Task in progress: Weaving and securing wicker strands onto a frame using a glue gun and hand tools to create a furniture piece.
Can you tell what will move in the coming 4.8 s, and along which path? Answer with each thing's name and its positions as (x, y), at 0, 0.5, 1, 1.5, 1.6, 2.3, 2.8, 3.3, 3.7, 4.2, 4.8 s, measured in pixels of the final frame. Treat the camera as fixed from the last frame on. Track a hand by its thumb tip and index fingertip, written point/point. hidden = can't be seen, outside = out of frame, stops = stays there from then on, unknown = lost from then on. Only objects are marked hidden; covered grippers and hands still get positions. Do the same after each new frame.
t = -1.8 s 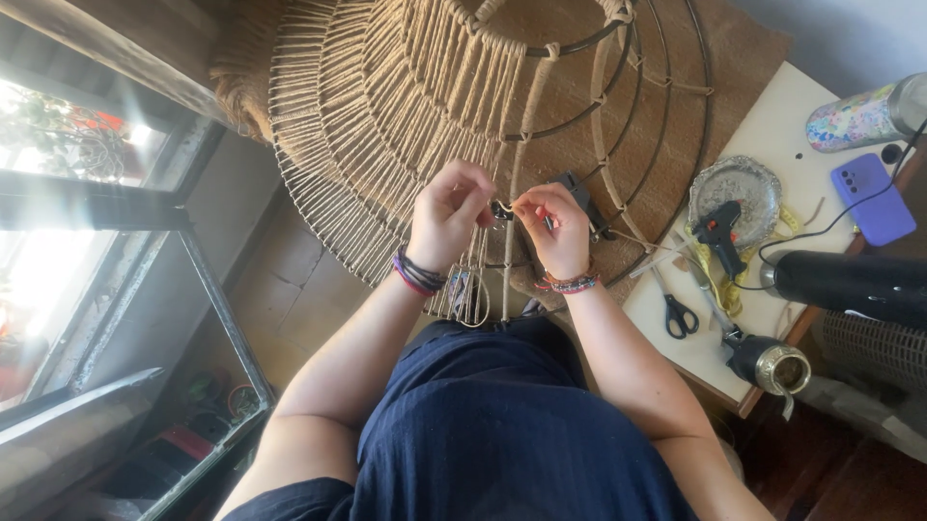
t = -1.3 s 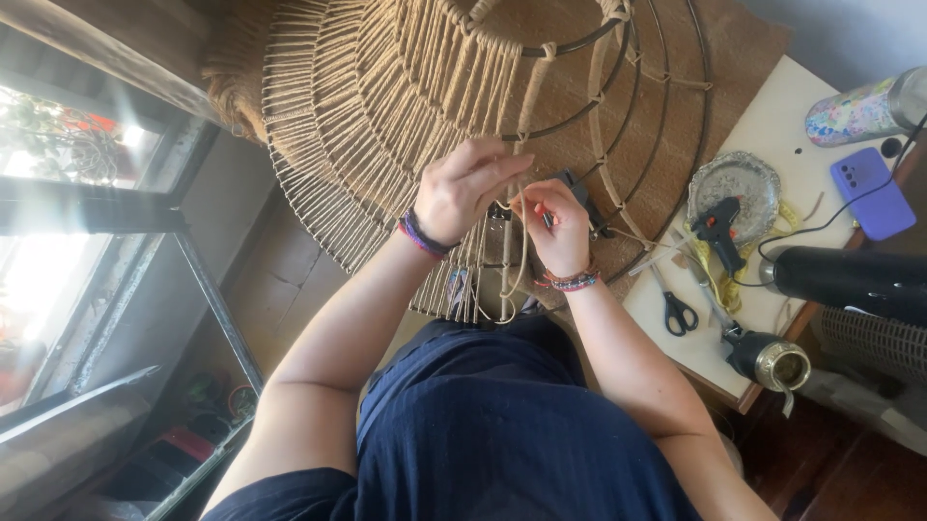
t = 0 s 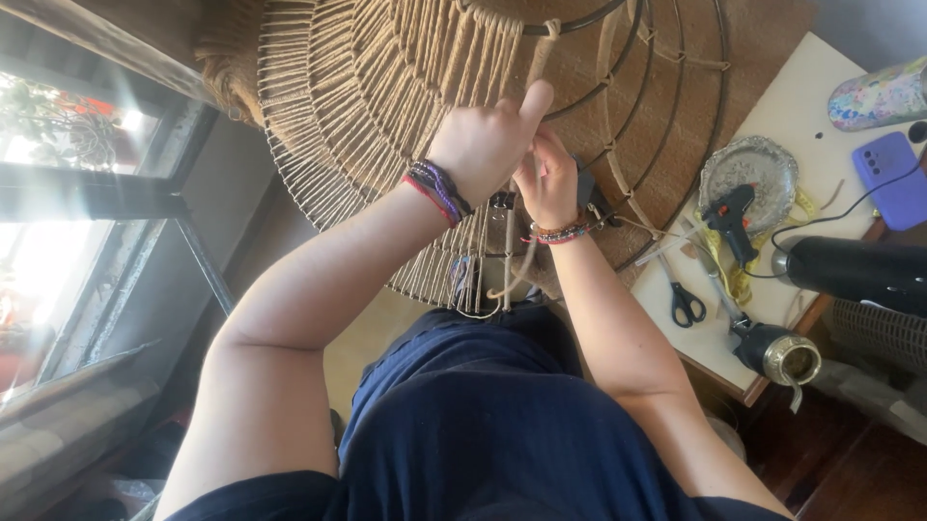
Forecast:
black and orange glue gun: (731, 217) (731, 217) (731, 217) (731, 217) (731, 217) (731, 217) (726, 214) (723, 183) (674, 179) (691, 173) (741, 186)
round silver plate: (749, 182) (749, 182) (749, 182) (749, 182) (749, 182) (749, 182) (749, 182) (737, 158) (681, 155) (671, 155) (671, 155)
tan jute strand: (520, 162) (508, 152) (510, 158) (518, 139) (516, 139) (530, 192) (530, 192) (532, 188) (525, 190) (527, 190) (515, 189)
left hand: (505, 122)/(526, 110) (496, 186)/(496, 194) (520, 179)/(510, 141) (522, 147)/(514, 142) (519, 158)/(513, 152) (532, 200)/(532, 196) (532, 194)/(531, 192) (532, 190)/(530, 186) (530, 191)/(527, 188) (529, 189)/(528, 185) (517, 188)/(516, 184)
right hand: (516, 158)/(510, 140) (504, 151)/(507, 157) (506, 165)/(511, 159) (510, 162)/(516, 160) (521, 166)/(524, 164) (541, 193)/(547, 186) (732, 241)/(744, 222) (711, 203)/(735, 198) (669, 203)/(692, 194) (685, 183)/(686, 199) (725, 211)/(750, 197)

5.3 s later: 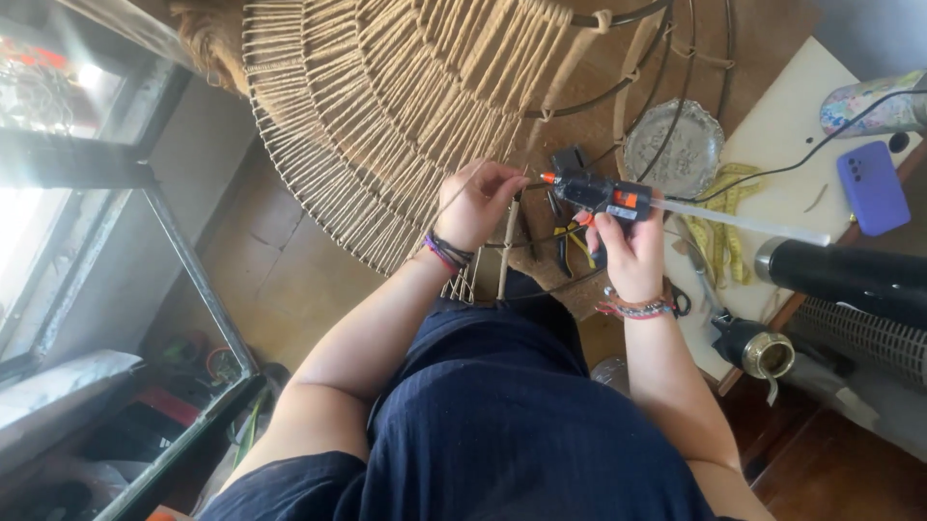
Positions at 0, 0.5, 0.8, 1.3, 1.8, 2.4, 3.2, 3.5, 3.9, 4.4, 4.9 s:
black and orange glue gun: (601, 195) (591, 192) (591, 192) (591, 192) (579, 212) (556, 231) (518, 238) (590, 227) (599, 183) (586, 181) (586, 180)
tan jute strand: (524, 177) (524, 177) (526, 177) (526, 177) (520, 177) (529, 186) (535, 200) (522, 180) (523, 171) stops
left hand: (527, 180)/(519, 179) (527, 180)/(522, 179) (527, 180)/(521, 180) (526, 179)/(522, 178) (521, 182)/(519, 180) (532, 189)/(524, 186) (537, 204)/(533, 195) (524, 186)/(531, 172) (531, 180)/(530, 169) stops
right hand: (602, 214)/(614, 202) (593, 206)/(607, 195) (593, 207)/(607, 194) (591, 209)/(603, 194) (581, 223)/(590, 206) (555, 242)/(561, 227) (521, 251)/(517, 231) (590, 240)/(588, 222) (598, 199)/(605, 181) (588, 195)/(599, 185) (587, 196)/(600, 181)

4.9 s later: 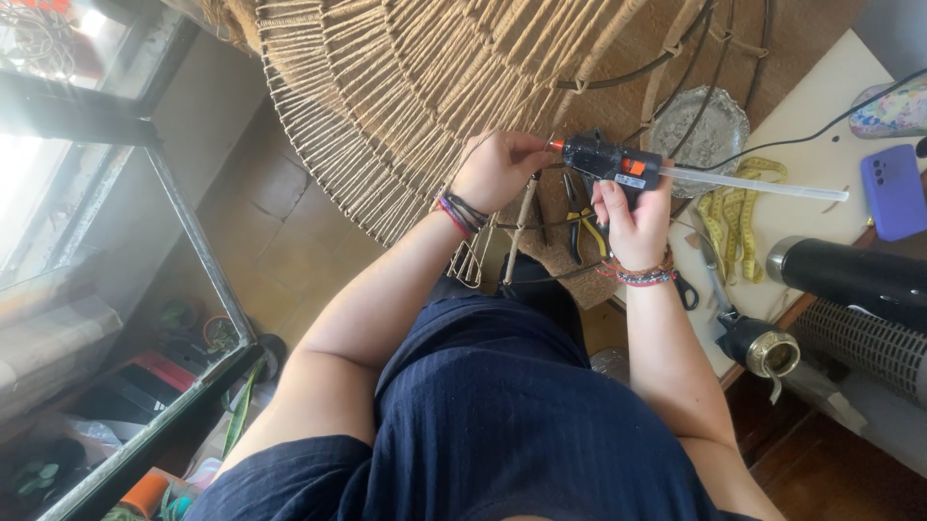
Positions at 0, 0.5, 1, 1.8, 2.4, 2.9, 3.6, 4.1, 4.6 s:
black and orange glue gun: (611, 162) (611, 162) (616, 165) (612, 163) (551, 221) (529, 222) (617, 227) (616, 164) (611, 164)
tan jute strand: (550, 146) (550, 146) (552, 147) (550, 147) (556, 161) (553, 179) (546, 152) stops
left hand: (551, 155)/(554, 144) (551, 156)/(553, 145) (550, 154)/(553, 143) (549, 155)/(553, 146) (557, 166)/(549, 168) (561, 184)/(548, 179) (550, 164)/(555, 155) stops
right hand: (611, 179)/(626, 165) (612, 179)/(626, 166) (613, 182)/(627, 155) (610, 180)/(623, 164) (552, 234)/(555, 219) (531, 231)/(540, 222) (618, 245)/(610, 221) (622, 181)/(622, 168) (615, 181)/(624, 170)

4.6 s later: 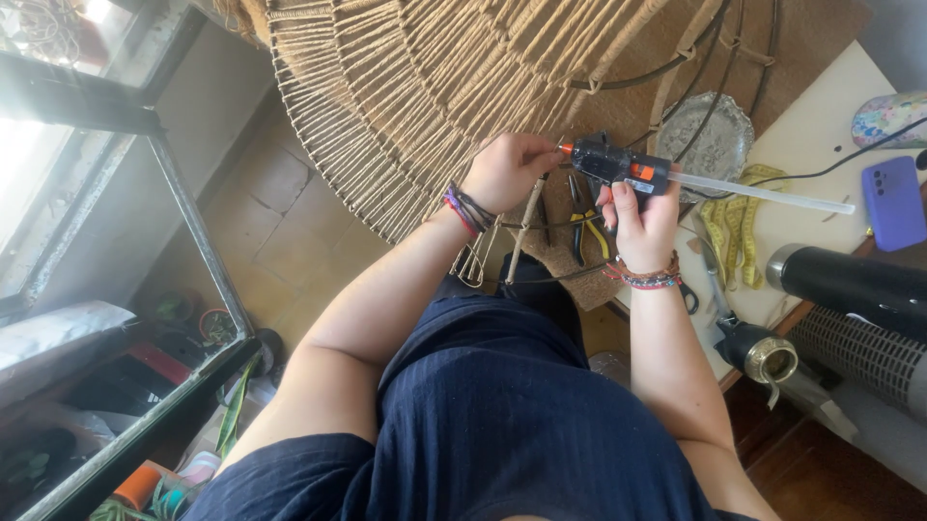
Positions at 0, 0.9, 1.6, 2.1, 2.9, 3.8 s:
black and orange glue gun: (620, 165) (622, 163) (621, 163) (632, 164) (685, 185) (685, 185)
tan jute strand: (559, 148) (560, 146) (560, 145) (558, 152) (557, 164) (531, 169)
left hand: (561, 158)/(562, 154) (561, 157)/(563, 154) (559, 159)/(560, 156) (558, 162)/(556, 157) (559, 167)/(560, 165) (540, 169)/(536, 151)
right hand: (624, 182)/(633, 171) (625, 178)/(634, 171) (624, 179)/(637, 171) (638, 180)/(649, 171) (679, 176)/(678, 156) (555, 187)/(554, 185)

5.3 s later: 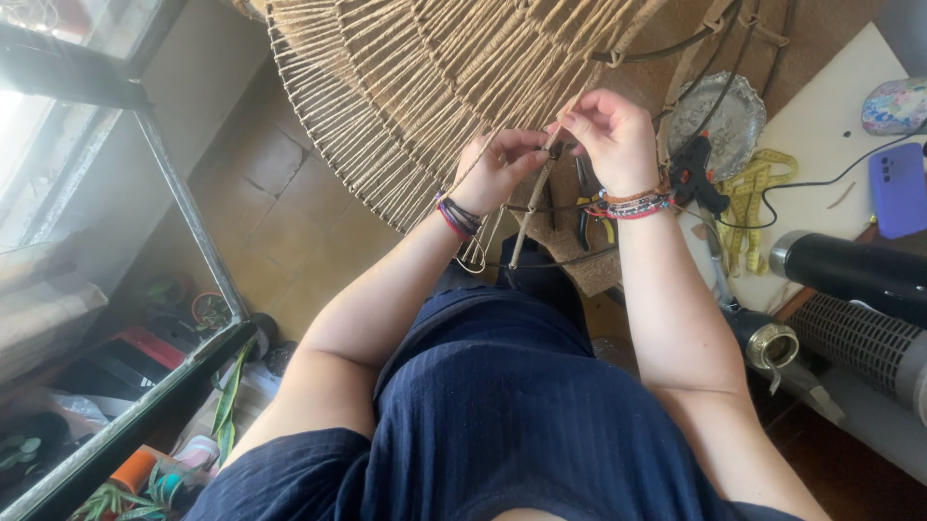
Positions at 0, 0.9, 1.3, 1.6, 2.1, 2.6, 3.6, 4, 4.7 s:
yellow and black pliers: (591, 210) (591, 210) (591, 210) (591, 210) (591, 210) (591, 210) (604, 172) (598, 163) (600, 165)
right hand: (560, 114)/(565, 119) (559, 111)/(566, 116) (560, 111)/(567, 119) (558, 111)/(563, 117) (584, 119)/(583, 113) (582, 228)/(609, 217) (628, 202)/(609, 161) (629, 182)/(616, 160) (625, 177)/(613, 160)

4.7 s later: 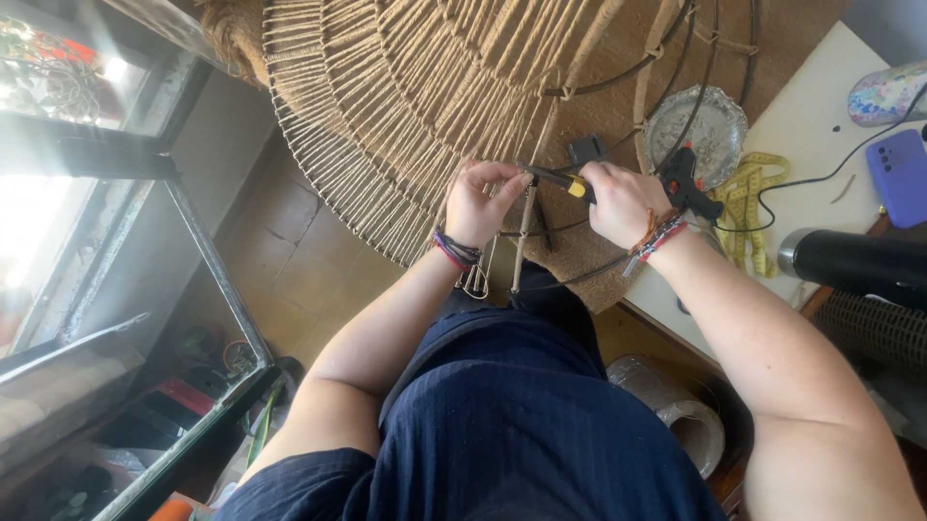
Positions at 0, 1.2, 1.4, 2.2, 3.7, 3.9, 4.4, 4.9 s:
yellow and black pliers: (574, 187) (574, 178) (572, 178) (572, 176) (574, 173) (573, 169) (565, 179) (633, 270)
tan jute strand: (523, 174) (490, 162) (492, 162) (523, 164) (525, 162) (529, 158) (523, 167) (534, 165)
left hand: (528, 175)/(523, 174) (486, 164)/(472, 189) (499, 171)/(487, 165) (525, 168)/(529, 163) (525, 173)/(526, 161) (526, 172)/(526, 160) (526, 175)/(521, 172) (532, 165)/(532, 155)
right hand: (600, 195)/(587, 181) (597, 189)/(579, 170) (596, 190)/(578, 170) (596, 193)/(583, 172) (591, 190)/(582, 165) (593, 188)/(584, 165) (589, 197)/(583, 175) (624, 281)/(638, 275)

